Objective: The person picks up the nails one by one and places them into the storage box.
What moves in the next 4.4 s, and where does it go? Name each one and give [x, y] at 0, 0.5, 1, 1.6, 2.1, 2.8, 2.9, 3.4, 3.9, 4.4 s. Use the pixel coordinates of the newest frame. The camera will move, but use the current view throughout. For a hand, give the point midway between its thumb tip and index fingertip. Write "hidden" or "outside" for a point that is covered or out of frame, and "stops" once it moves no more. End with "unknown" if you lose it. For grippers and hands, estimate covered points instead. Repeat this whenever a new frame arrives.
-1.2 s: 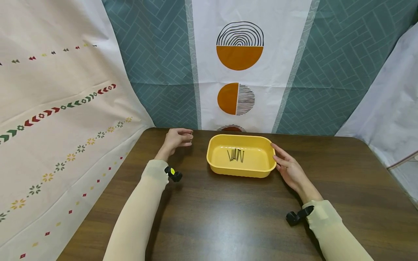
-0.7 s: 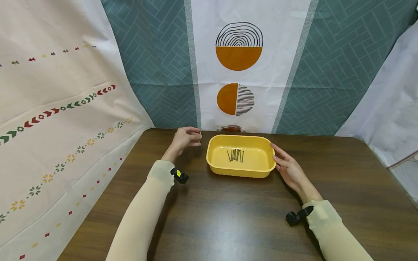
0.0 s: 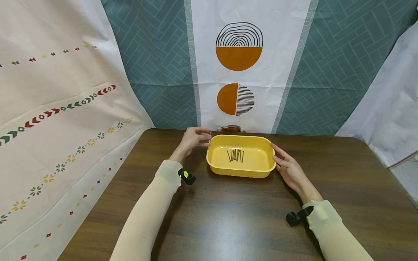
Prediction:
left hand: [208, 134] [220, 135] [231, 137] [239, 139] [246, 142] [248, 148] [247, 148] [247, 151] stops

